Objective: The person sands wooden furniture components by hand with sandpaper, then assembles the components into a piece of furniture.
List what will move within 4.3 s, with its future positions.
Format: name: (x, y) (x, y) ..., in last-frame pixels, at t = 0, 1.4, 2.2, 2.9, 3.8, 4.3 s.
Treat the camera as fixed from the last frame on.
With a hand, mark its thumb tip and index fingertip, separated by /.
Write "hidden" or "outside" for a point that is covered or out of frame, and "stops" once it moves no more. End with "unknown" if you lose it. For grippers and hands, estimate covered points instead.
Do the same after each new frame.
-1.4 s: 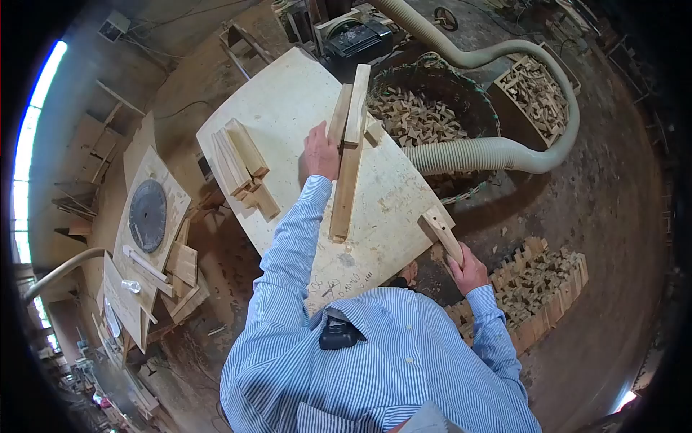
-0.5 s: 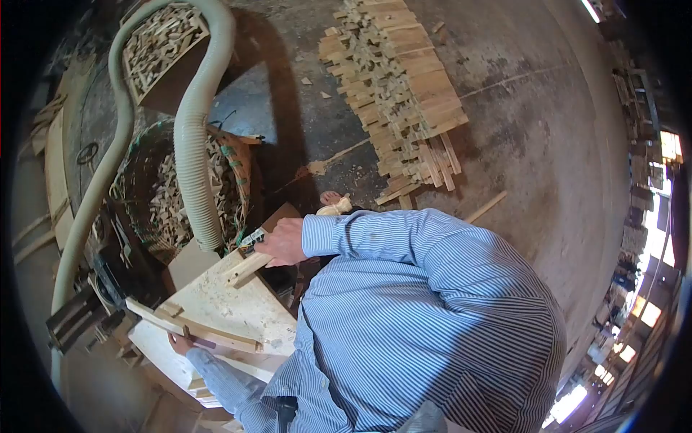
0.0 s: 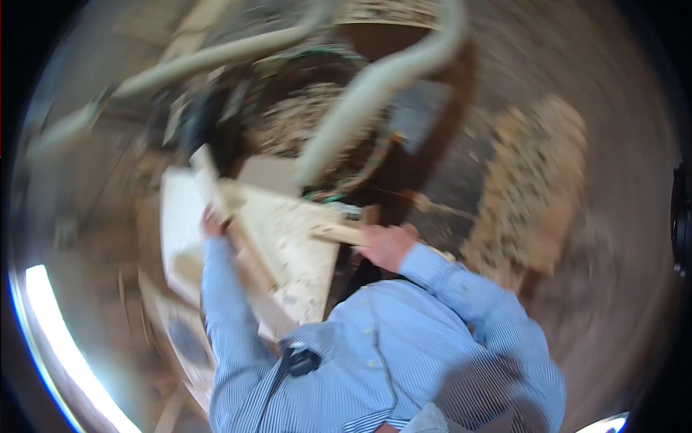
sliding plywood table with fence and handle: (249, 249) (197, 242) (219, 257) (228, 259) (198, 245) (187, 243)
short wooden strip: (205, 195) (171, 187) (185, 199) (197, 192) (173, 186) (165, 182)
left hand: (208, 209)/(211, 200) (176, 194)/(173, 192) (192, 209)/(183, 205) (205, 203)/(204, 204) (176, 195)/(175, 195) (168, 190)/(167, 191)
right hand: (358, 249)/(362, 230) (288, 227)/(289, 205) (333, 242)/(333, 219) (362, 247)/(360, 223) (307, 236)/(306, 212) (277, 227)/(280, 204)

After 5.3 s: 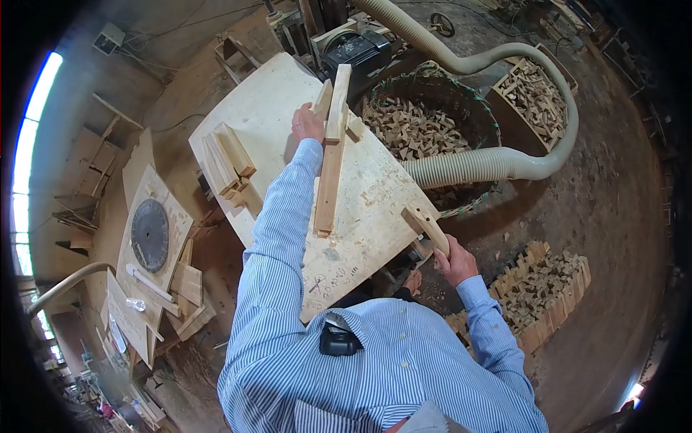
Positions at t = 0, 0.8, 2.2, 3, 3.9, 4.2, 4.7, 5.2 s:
sliding plywood table with fence and handle: (311, 182) (325, 186) (285, 140) (319, 181) (327, 191) (329, 185) (310, 163) (287, 141)
short wooden strip: (322, 102) (337, 107) (299, 73) (320, 92) (334, 101) (332, 96) (318, 80) (302, 68)
left hand: (320, 113)/(311, 104) (336, 117)/(333, 119) (297, 76)/(295, 79) (318, 100)/(312, 95) (331, 109)/(328, 112) (328, 105)/(326, 107) (314, 88)/(313, 90) (300, 73)/(299, 77)
right hand: (438, 251)/(445, 235) (450, 267)/(458, 250) (404, 203)/(414, 191) (436, 252)/(445, 236) (448, 271)/(457, 254) (446, 268)/(455, 251) (432, 248)/(441, 232) (411, 215)/(420, 200)

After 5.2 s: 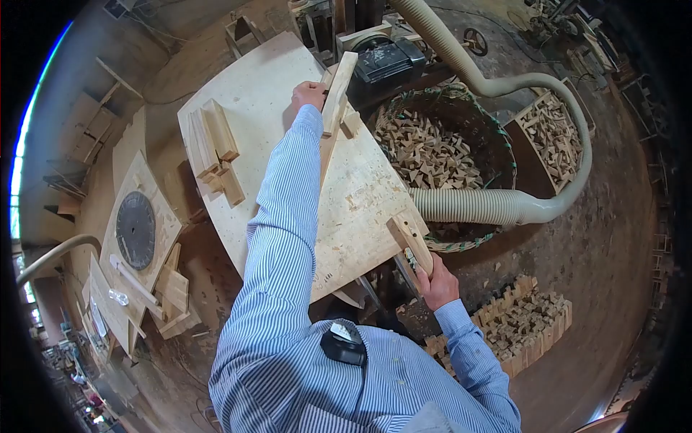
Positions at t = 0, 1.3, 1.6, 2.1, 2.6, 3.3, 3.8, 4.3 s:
sliding plywood table with fence and handle: (301, 165) (326, 223) (335, 243) (335, 243) (335, 243) (345, 234) (327, 211) (294, 165)
short wooden strip: (327, 79) (359, 155) (408, 248) (417, 175) (399, 180) (403, 181) (378, 141) (344, 95)
left hand: (323, 85)/(321, 88) (357, 160)/(349, 151) (406, 242)/(402, 234) (393, 228)/(382, 212) (405, 220)/(398, 191) (406, 215)/(394, 189) (383, 173)/(370, 146) (352, 121)/(339, 98)
right hand: (420, 269)/(431, 253) (440, 304)/(457, 285) (421, 266)/(421, 254) (420, 170)/(425, 157) (403, 180)/(407, 167) (453, 337)/(462, 319) (440, 307)/(449, 300) (420, 261)/(431, 256)

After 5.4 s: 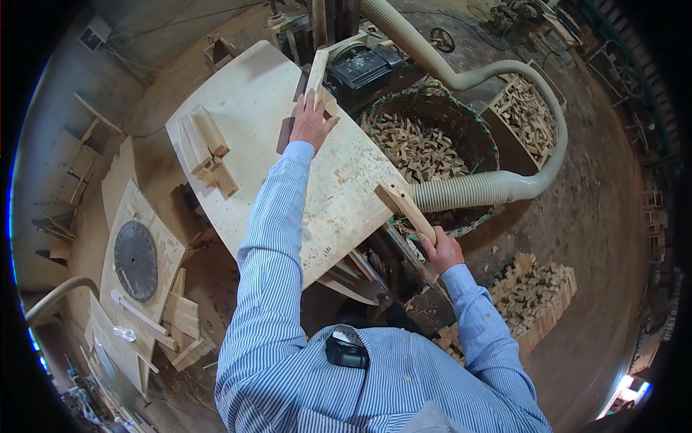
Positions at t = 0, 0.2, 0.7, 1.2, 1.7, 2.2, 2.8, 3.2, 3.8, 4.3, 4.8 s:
sliding plywood table with fence and handle: (288, 165) (299, 185) (331, 219) (343, 234) (345, 237) (344, 234) (343, 235) (348, 234) (351, 226) (357, 227) (359, 236)
short wooden strip: (197, 141) (197, 141) (197, 141) (197, 141) (230, 200) (322, 157) (358, 149) (357, 144) (351, 139) (348, 123) (350, 119)
left hand: (337, 118)/(323, 99) (352, 135)/(337, 113) (402, 156)/(387, 127) (270, 216)/(237, 204) (246, 229)/(226, 216) (304, 192)/(301, 186) (357, 174)/(351, 166) (356, 167)/(345, 159) (360, 146)/(350, 143) (359, 137)/(349, 133) (363, 137)/(351, 132)
right hand: (421, 235)/(432, 235) (434, 254)/(442, 251) (456, 285)/(460, 280) (468, 295)/(473, 288) (472, 298)/(476, 292) (472, 299)/(477, 293) (471, 300)/(476, 294) (471, 300)/(476, 294) (468, 301)/(474, 295) (464, 295)/(470, 286) (461, 293)/(466, 285)

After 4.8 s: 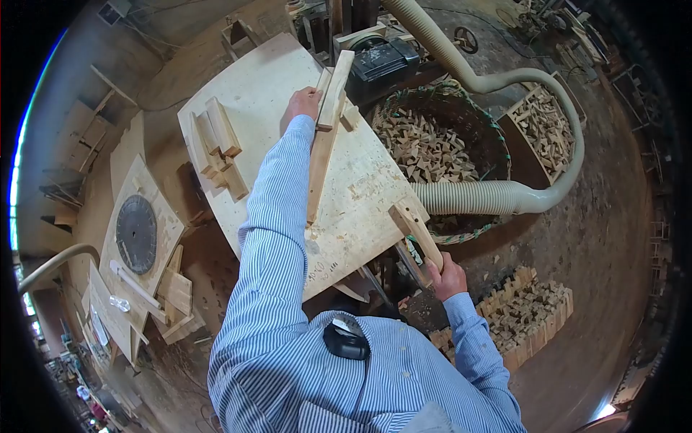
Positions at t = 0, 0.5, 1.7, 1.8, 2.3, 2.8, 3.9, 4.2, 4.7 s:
sliding plywood table with fence and handle: (301, 166) (300, 170) (298, 167) (298, 167) (298, 162) (285, 138) (276, 131) (286, 146) (292, 164)
short wooden strip: (322, 89) (320, 91) (323, 99) (324, 97) (324, 92) (309, 74) (301, 75) (306, 81) (316, 100)
left hand: (321, 90)/(314, 90) (319, 93)/(314, 92) (320, 115)/(313, 110) (321, 111)/(314, 106) (320, 103)/(314, 101) (305, 84)/(300, 84) (300, 81)/(295, 80) (305, 91)/(301, 85) (308, 110)/(301, 110)
right hand: (429, 262)/(438, 257) (430, 261)/(440, 259) (433, 265)/(445, 263) (433, 265)/(444, 264) (431, 263)/(442, 261) (410, 228)/(422, 225) (394, 205)/(409, 210) (408, 232)/(422, 233) (425, 263)/(437, 260)

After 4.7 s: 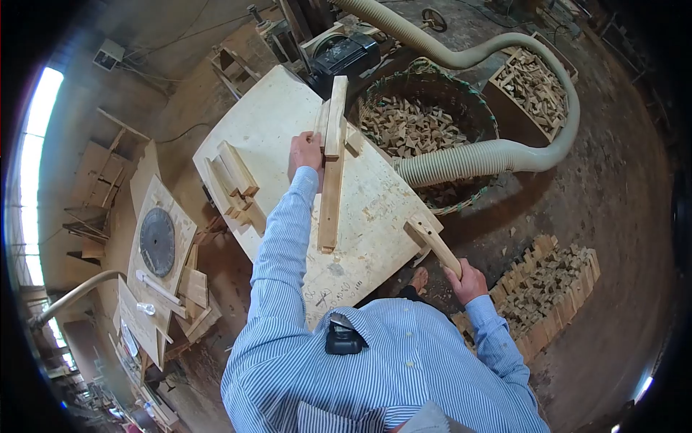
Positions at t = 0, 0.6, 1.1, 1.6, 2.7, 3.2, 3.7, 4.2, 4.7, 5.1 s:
sliding plywood table with fence and handle: (314, 193) (313, 190) (295, 168) (282, 152) (308, 191) (315, 198) (312, 190) (292, 168) (281, 150) (283, 155)
short wooden strip: (322, 121) (322, 110) (305, 93) (293, 85) (302, 104) (321, 120) (321, 109) (303, 89) (291, 79) (295, 83)
left hand: (317, 134)/(309, 133) (321, 120)/(315, 121) (305, 100)/(300, 100) (292, 89)/(289, 90) (302, 116)/(297, 107) (319, 129)/(313, 132) (318, 116)/(316, 119) (301, 95)/(299, 98) (289, 83)/(288, 86) (293, 86)/(291, 88)
right hand: (447, 270)/(457, 264) (444, 271)/(455, 266) (424, 243)/(435, 237) (406, 218)/(418, 214) (433, 262)/(443, 256) (446, 275)/(456, 270) (443, 276)/(452, 270) (422, 248)/(432, 241) (402, 220)/(413, 215) (408, 226)/(419, 223)

